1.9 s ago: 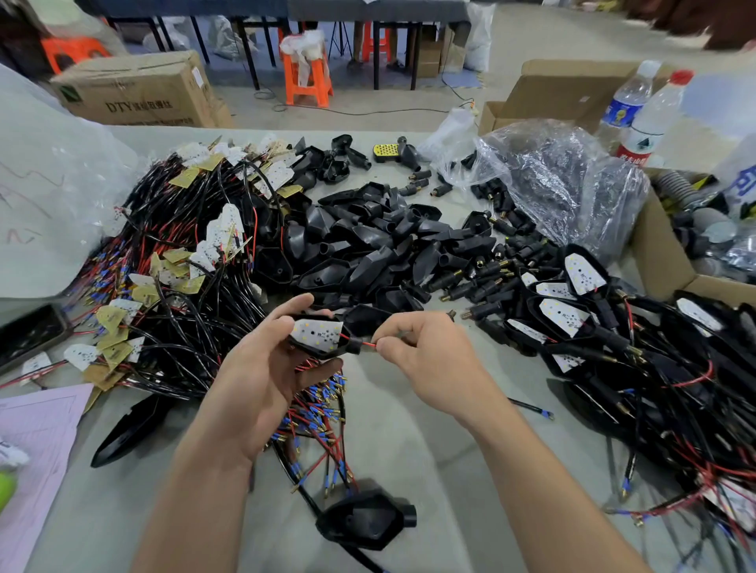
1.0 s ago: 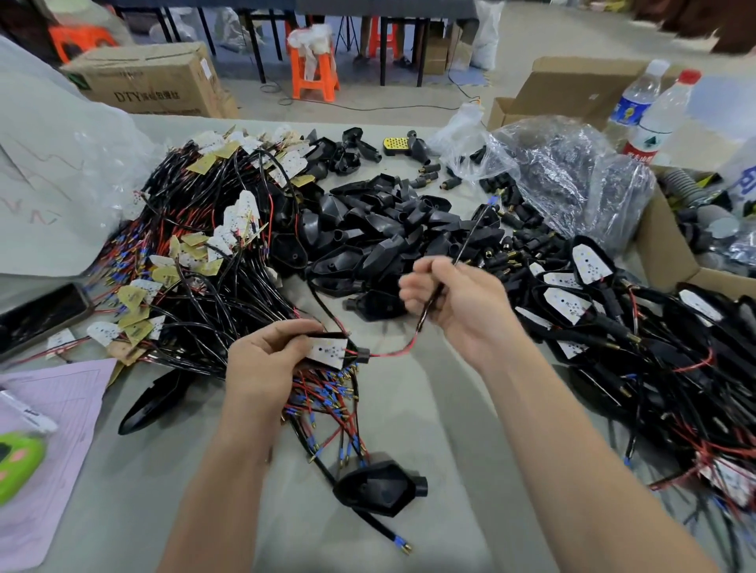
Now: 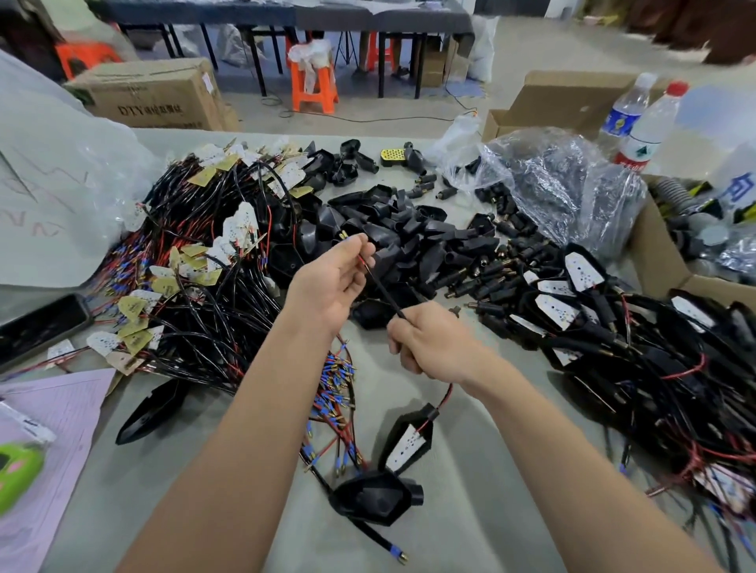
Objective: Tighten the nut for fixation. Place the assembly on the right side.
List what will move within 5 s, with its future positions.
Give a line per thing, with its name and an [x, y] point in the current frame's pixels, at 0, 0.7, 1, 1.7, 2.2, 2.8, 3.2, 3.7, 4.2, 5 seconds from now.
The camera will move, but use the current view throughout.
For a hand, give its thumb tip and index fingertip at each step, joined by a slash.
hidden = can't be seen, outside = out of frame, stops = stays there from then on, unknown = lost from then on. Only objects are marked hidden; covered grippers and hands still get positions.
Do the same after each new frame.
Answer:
black turn signal housing with LED board and cable: [408, 441] [449, 407] [441, 409] [441, 408] [440, 410] [438, 408] [437, 408] [436, 411] [442, 412] [436, 453]
black threaded stalk connector: hidden hidden hidden hidden [440, 321] [418, 301] [417, 303] [415, 314] [422, 302] [406, 321]
empty black plastic housing: [371, 314] [371, 314] [375, 325] [406, 294] [399, 327] stops
left hand: [359, 247]/[370, 245] [328, 261]/[345, 258] [347, 294]/[348, 287] [357, 300]/[363, 299] [355, 297]/[359, 294] [376, 309]/[382, 306] [375, 313]/[384, 311] [386, 319]/[393, 299] [381, 310]/[390, 310] [392, 307]/[408, 334]
right hand: [395, 326]/[397, 349] [403, 303]/[393, 290] [392, 316]/[380, 310] [418, 285]/[414, 286] [426, 336]/[428, 324] [411, 307]/[406, 293] [409, 314]/[403, 296] [408, 322]/[398, 308] [417, 312]/[428, 297] [405, 308]/[393, 303]

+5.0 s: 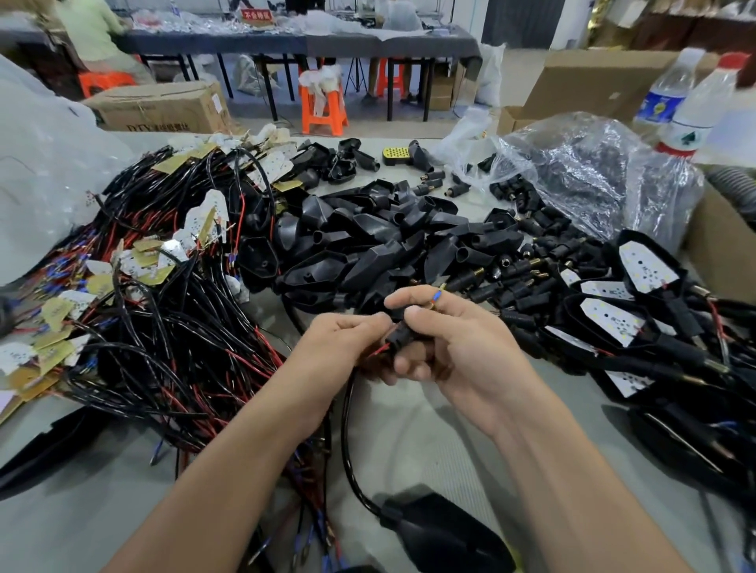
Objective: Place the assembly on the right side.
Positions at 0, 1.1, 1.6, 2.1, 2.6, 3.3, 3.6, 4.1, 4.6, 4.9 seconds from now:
black turn signal housing with LED board and cable: [449, 534] [440, 531] [441, 525] [428, 515] [424, 514] [425, 517] [427, 521] [428, 521] [416, 539] [411, 543]
black threaded stalk connector: [405, 332] [406, 327] [413, 335] [412, 315] [422, 300] [410, 306] [416, 305] [421, 300] [399, 310] [404, 316]
left hand: [386, 313]/[408, 351] [380, 317]/[372, 291] [357, 279]/[382, 305] [352, 282]/[364, 280] [378, 311]/[380, 305] [373, 310]/[376, 316] [377, 305]/[378, 292] [365, 300]/[367, 294] [378, 316]/[380, 305] [391, 323]/[391, 316]
right hand: [404, 314]/[387, 307] [423, 289]/[401, 281] [427, 301]/[409, 322] [430, 299]/[409, 300] [445, 281]/[419, 282] [428, 288]/[402, 293] [435, 285]/[410, 290] [437, 281]/[415, 285] [410, 290]/[399, 293] [415, 291]/[393, 295]

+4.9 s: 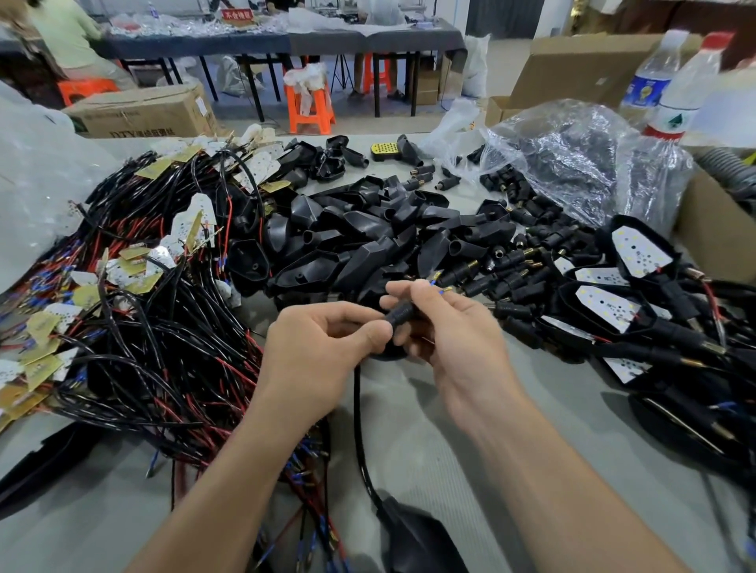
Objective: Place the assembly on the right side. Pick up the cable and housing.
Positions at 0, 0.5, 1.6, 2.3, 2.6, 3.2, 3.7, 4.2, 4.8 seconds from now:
black turn signal housing with LED board and cable: [419, 543] [420, 545] [379, 344] [370, 334] [365, 344] [355, 323] [354, 310] [353, 309] [364, 309]
black threaded stalk connector: [402, 313] [444, 333] [435, 303] [429, 322] [432, 339] [406, 319] [422, 301] [425, 307] [428, 306]
left hand: [388, 321]/[388, 313] [432, 347]/[435, 367] [412, 359]/[395, 310] [374, 358]/[391, 289] [374, 362]/[403, 317] [354, 326]/[359, 286] [390, 326]/[359, 248] [374, 317]/[368, 282] [366, 308]/[360, 295]
right hand: [411, 287]/[389, 293] [463, 262]/[446, 276] [439, 287]/[434, 275] [432, 340]/[435, 312] [433, 359]/[428, 321] [408, 322]/[400, 301] [425, 316]/[420, 288] [423, 321]/[417, 295] [414, 320]/[417, 292]

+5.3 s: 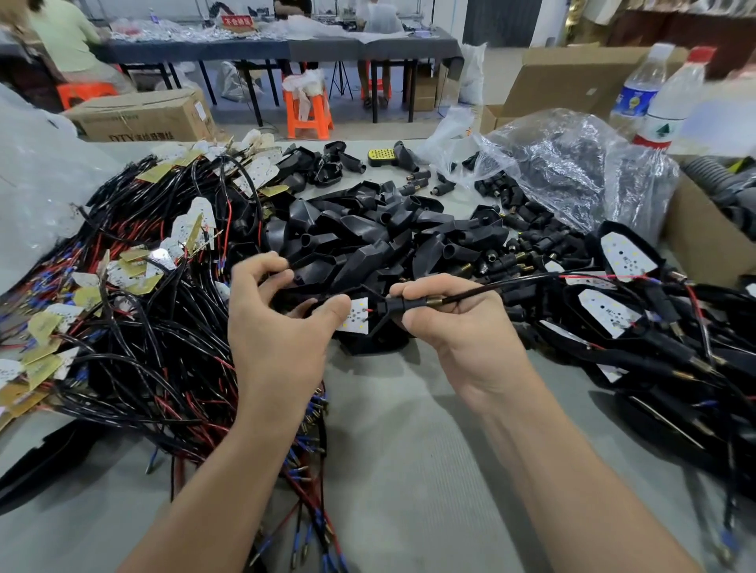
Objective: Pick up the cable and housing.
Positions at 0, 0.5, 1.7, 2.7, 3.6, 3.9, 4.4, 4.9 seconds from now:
black turn signal housing with LED board and cable: [352, 314] [342, 313] [523, 288] stops
black threaded stalk connector: [413, 305] [392, 305] [608, 215] stops
black plastic housing: hidden hidden hidden [288, 294] [180, 287] [210, 282] [301, 335] [325, 363]
cable with white LED board: hidden hidden hidden hidden hidden [274, 254] [413, 231] [480, 179]
left hand: [342, 297]/[308, 269] [338, 290]/[348, 305] [353, 318]/[364, 299] [263, 252]/[320, 278] [156, 270]/[184, 250] [183, 263]/[216, 267] [279, 313]/[324, 315] [318, 328]/[362, 326]
right hand: [401, 323]/[403, 295] [409, 302]/[400, 293] [503, 341]/[494, 299] [397, 357]/[390, 296] [290, 263]/[288, 266] [348, 253]/[332, 264] [392, 263]/[379, 253] [424, 250]/[409, 242]

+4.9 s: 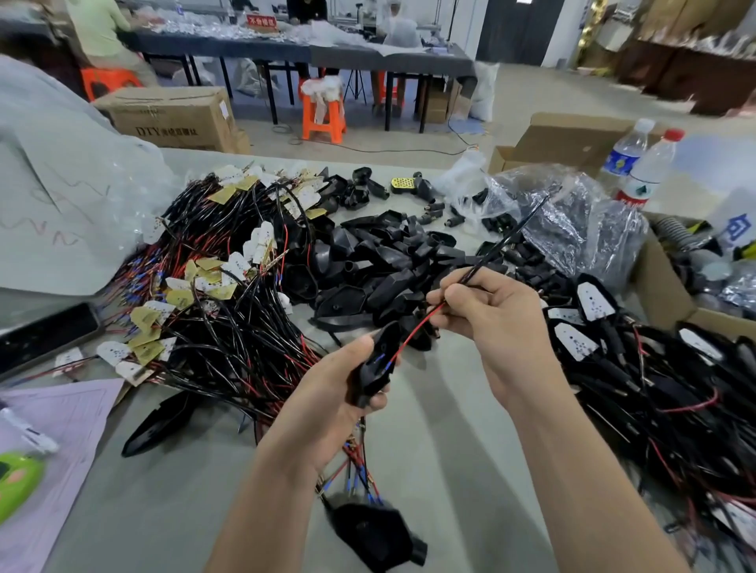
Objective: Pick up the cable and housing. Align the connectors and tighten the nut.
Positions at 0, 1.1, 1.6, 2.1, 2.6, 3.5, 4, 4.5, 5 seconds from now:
black plastic housing: [376, 364] [393, 345] [405, 329] [453, 303] [460, 290] [433, 306] [416, 311] [500, 300] [478, 397]
cable with white LED board: [490, 254] [436, 282] [441, 279] [393, 327] [420, 373] [411, 399] [402, 407] [432, 353] [409, 373]
left hand: [374, 341]/[400, 340] [390, 316]/[408, 324] [374, 308]/[406, 347] [355, 335]/[376, 351] [382, 331]/[388, 318] [424, 326]/[432, 293] [417, 303]/[400, 266] [408, 380]/[420, 360] [379, 363]/[385, 359]
right hand: [448, 294]/[441, 290] [403, 333]/[401, 336] [394, 328]/[411, 289] [464, 287]/[448, 296] [471, 275]/[441, 276] [431, 305]/[421, 285] [418, 313]/[393, 294] [493, 284]/[497, 272] [481, 386]/[476, 377]

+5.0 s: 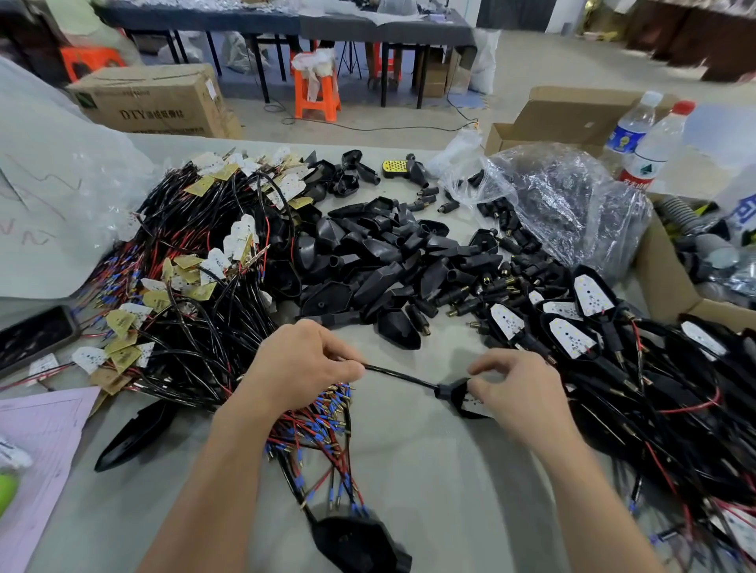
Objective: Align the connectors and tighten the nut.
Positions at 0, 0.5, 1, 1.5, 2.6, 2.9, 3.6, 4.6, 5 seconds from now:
black plastic housing: [468, 398] [521, 420] [546, 452] [554, 448] [568, 452] [571, 453] [570, 457] [560, 457] hidden
cable with white LED board: [396, 375] [404, 367] [417, 358] [420, 395] [431, 412] [429, 404] [427, 407] [421, 376] [433, 386]
black threaded stalk connector: hidden hidden hidden hidden [421, 320] [437, 317] [424, 315] [412, 328] [433, 327]
left hand: [364, 366]/[370, 362] [352, 351]/[358, 349] [351, 323]/[350, 319] [365, 320]/[375, 318] [374, 330]/[383, 331] [365, 338]/[372, 333] [390, 340]/[397, 321] [397, 337]/[401, 343] [366, 319]/[335, 294]
right hand: [472, 386]/[466, 378] [410, 373]/[398, 384] [391, 362]/[385, 348] [389, 325]/[389, 352] [426, 322]/[428, 314] [437, 306]/[427, 318] [428, 301]/[424, 304] [409, 319]/[404, 318] [455, 300]/[421, 317]

